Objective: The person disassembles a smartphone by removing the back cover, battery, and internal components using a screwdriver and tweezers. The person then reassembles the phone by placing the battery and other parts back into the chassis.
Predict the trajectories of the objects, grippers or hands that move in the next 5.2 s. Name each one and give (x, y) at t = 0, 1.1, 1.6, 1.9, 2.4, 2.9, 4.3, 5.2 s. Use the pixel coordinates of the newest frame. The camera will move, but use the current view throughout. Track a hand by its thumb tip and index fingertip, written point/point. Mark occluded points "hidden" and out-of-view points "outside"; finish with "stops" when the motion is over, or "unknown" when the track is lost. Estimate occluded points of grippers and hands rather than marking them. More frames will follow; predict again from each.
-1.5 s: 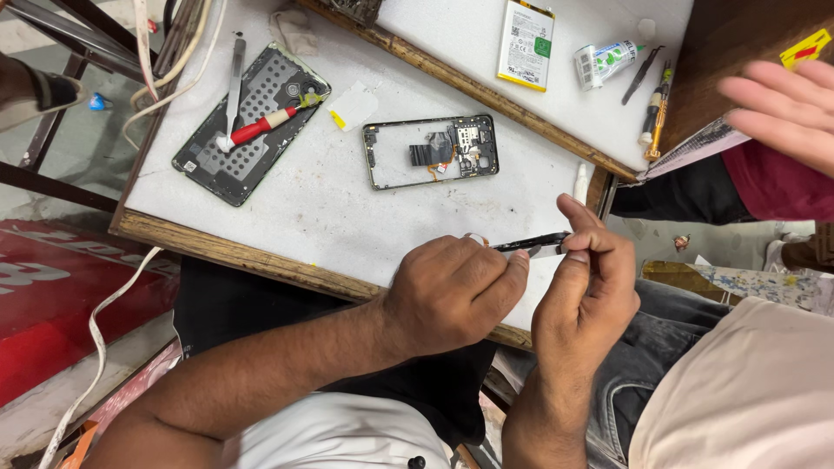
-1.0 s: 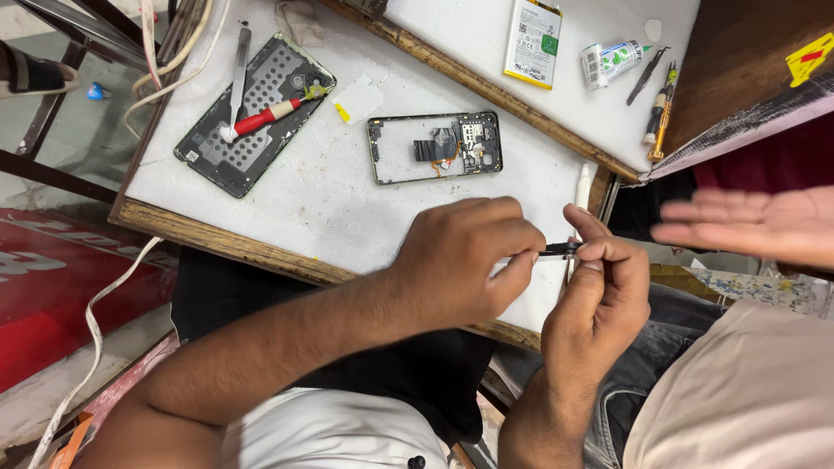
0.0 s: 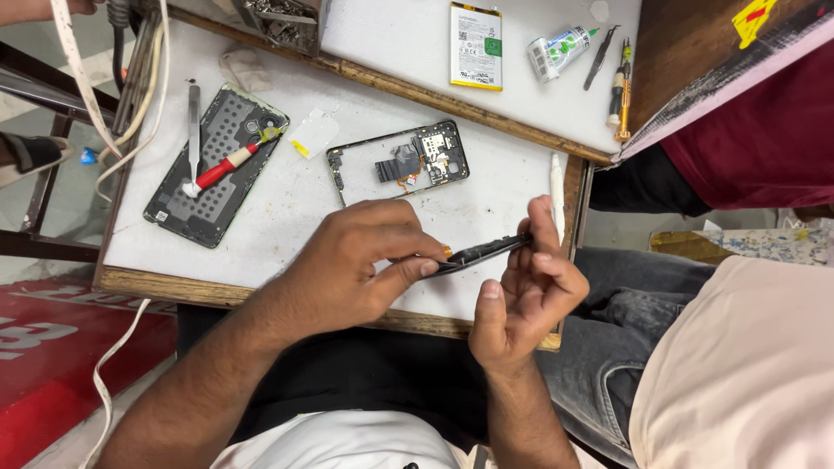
phone chassis with loose display panel: (480, 253) (506, 250) (498, 264) (470, 268) (473, 265) (472, 253) (515, 244) (531, 260)
small black speaker module: hidden hidden hidden hidden hidden hidden (443, 282) (387, 206)
left hand: (437, 272)/(441, 257) (455, 277)/(459, 257) (454, 288)/(455, 277) (429, 294)/(427, 288) (436, 294)/(422, 296) (436, 272)/(422, 276) (327, 234)/(344, 215) (380, 223)/(379, 215)
right hand: (495, 277)/(538, 260) (549, 244)/(567, 240) (517, 266)/(543, 255) (467, 289)/(500, 266) (451, 286)/(502, 260) (467, 310)/(509, 294) (559, 239)/(573, 224) (561, 283)/(617, 254)

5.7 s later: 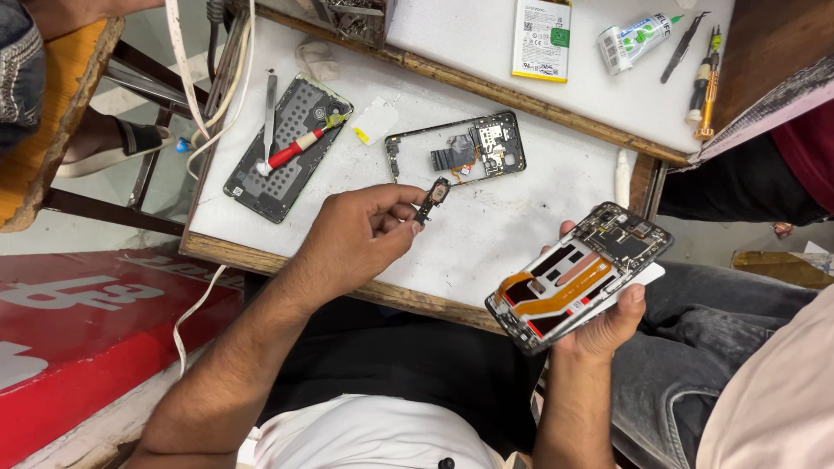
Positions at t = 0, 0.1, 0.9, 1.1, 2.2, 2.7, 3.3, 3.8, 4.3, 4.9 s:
phone chassis with loose display panel: (577, 278) (576, 283) (591, 301) (589, 302) (534, 253) (525, 239) (535, 226) stops
small black speaker module: (433, 201) (435, 202) (405, 158) stops
thin metal blade: hidden hidden hidden (377, 207) (371, 203) (379, 210) (506, 223) (514, 210) (509, 206) (502, 206)
left hand: (412, 228)/(422, 197) (414, 231)/(425, 200) (414, 179)/(411, 150) (443, 252)/(446, 220) (374, 222)/(354, 201) (372, 222)/(362, 218) (483, 233)/(483, 225) (490, 227)/(489, 220) stops
right hand: (633, 283)/(600, 225) (633, 285)/(602, 223) (652, 291)/(617, 235) (651, 290)/(615, 233) (491, 273)/(566, 240) (484, 250)/(562, 220) (489, 239)/(569, 207) (484, 230)/(560, 199) (483, 226)/(559, 203) (483, 224)/(557, 207)

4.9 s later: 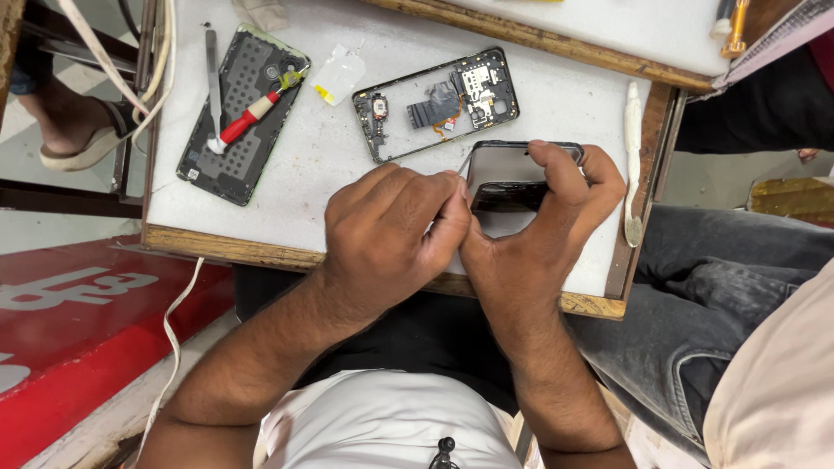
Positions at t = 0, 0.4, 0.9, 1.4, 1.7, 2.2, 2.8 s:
phone chassis with loose display panel: (513, 177) (510, 180) (516, 193) (520, 196) (523, 203) (530, 212) (521, 250)
thin metal blade: (463, 164) (454, 170) (457, 177) (460, 174) (464, 183) (460, 218) (456, 249)
left hand: (458, 188)/(452, 185) (457, 188)/(448, 186) (463, 191)/(452, 189) (463, 187)/(457, 179) (462, 204)/(461, 179) (470, 231)/(470, 217) (468, 276)/(456, 281)
right hand: (459, 182)/(539, 156) (458, 185)/(533, 160) (461, 189)/(537, 185) (468, 200)/(544, 183) (469, 203)/(545, 189) (479, 220)/(553, 199) (518, 270)/(572, 265)

